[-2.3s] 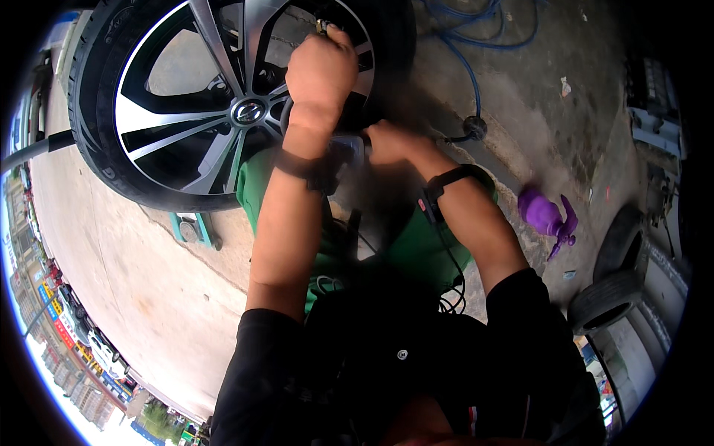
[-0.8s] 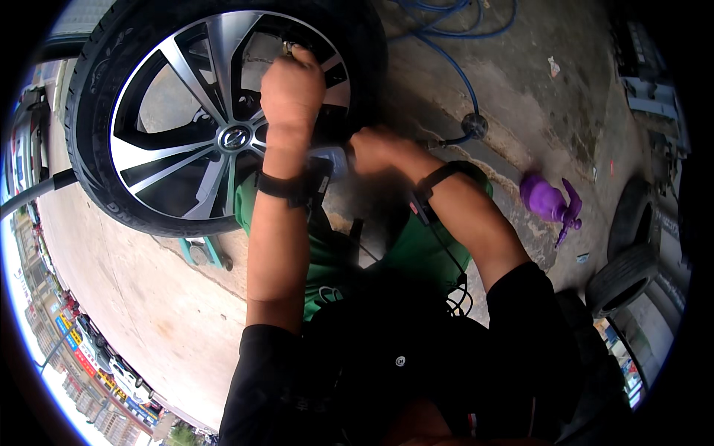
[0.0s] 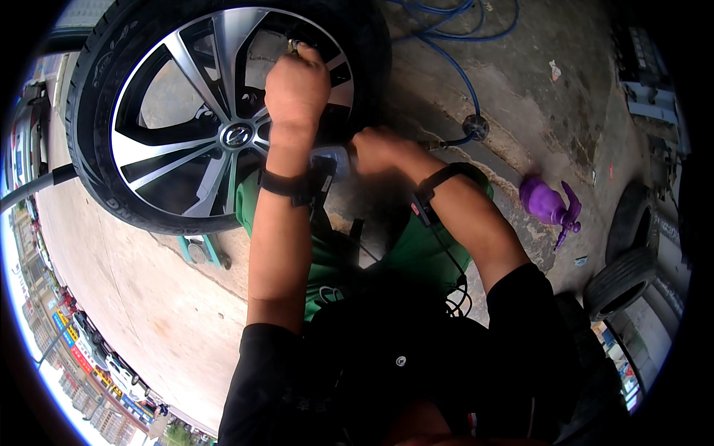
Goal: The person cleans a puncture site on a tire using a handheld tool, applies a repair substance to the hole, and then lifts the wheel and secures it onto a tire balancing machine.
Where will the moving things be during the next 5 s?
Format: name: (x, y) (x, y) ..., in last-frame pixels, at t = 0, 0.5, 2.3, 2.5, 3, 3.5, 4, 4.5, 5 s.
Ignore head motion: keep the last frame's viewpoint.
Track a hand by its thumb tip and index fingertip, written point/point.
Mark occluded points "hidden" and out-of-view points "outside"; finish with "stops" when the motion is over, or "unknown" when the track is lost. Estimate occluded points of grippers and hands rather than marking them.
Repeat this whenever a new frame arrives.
black tire on alloy wheel: (228, 107) (228, 107) (228, 107) (228, 107) (225, 94) (220, 90) (215, 86) (209, 92) (200, 94)
digital tire inflator gauge with hose: (332, 162) (335, 160) (420, 136) (474, 85) (552, 47) outside hidden hidden hidden
left hand: (306, 46)/(304, 70) (306, 44)/(303, 69) (379, 197)/(372, 185) (312, 183)/(299, 157) (76, 88)/(73, 93) (77, 90)/(78, 86) (78, 99)/(78, 96) (82, 82)/(82, 84) (87, 83)/(86, 84)
right hand: (365, 163)/(362, 154) (366, 161)/(359, 153) (441, 129)/(424, 115) (478, 95)/(475, 78) (519, 37)/(527, 37) outside outside (128, 9)/outside (126, 14)/outside

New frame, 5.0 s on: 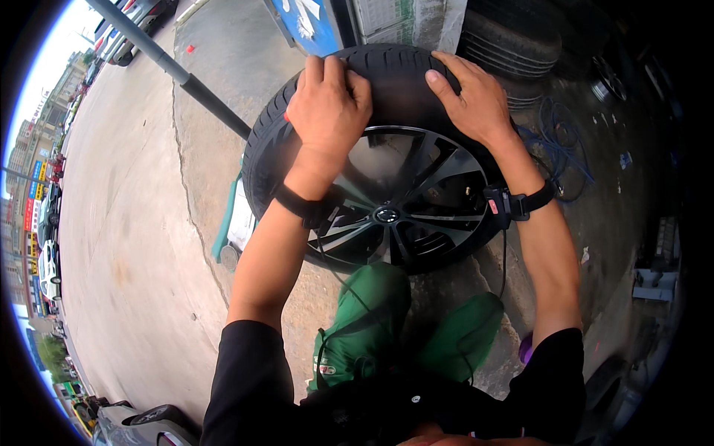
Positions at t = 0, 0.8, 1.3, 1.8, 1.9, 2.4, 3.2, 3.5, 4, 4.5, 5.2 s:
black tire on alloy wheel: (379, 162) (455, 270) (538, 273) (605, 265) (622, 256) (651, 233) (666, 228) (668, 233) (665, 236) (667, 233) (670, 230)
left hand: (350, 75)/(344, 72) (340, 288)/(304, 214) (516, 280)/(515, 189) (620, 245)/(603, 209) (638, 238)/(624, 206) (661, 224)/(666, 198) (680, 214)/(681, 210) (682, 215)/(682, 214) unknown
right hand: (433, 77)/(442, 57) (508, 346)/(536, 315) (555, 311)/(528, 328) (626, 297)/(589, 309) (640, 290)/(604, 305) (651, 246)/(636, 269) (665, 239)/(657, 243) (663, 293)/(658, 294) (667, 298)/(666, 298) (669, 292)/(667, 293) (657, 253)/(654, 251)

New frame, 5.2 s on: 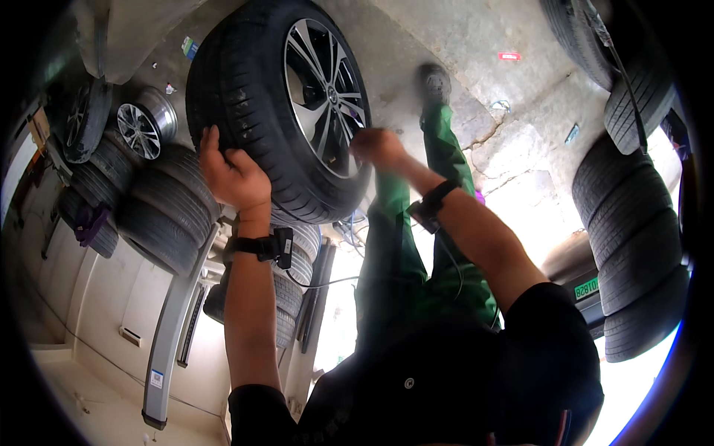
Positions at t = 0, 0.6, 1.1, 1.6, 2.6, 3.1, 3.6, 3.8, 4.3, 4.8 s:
black tire on alloy wheel: (279, 111) (271, 124) (268, 124) (265, 114) (302, 102) (302, 104) (301, 106) (296, 104) (271, 112) (253, 123)
right hand: (356, 147)/(354, 143) (344, 157)/(337, 153) (339, 154)/(342, 157) (334, 157)/(338, 154) (323, 154)/(332, 154) (327, 157)/(337, 158) (325, 157)/(334, 155) (324, 158)/(327, 152) (338, 159)/(333, 153) (344, 155)/(345, 153)

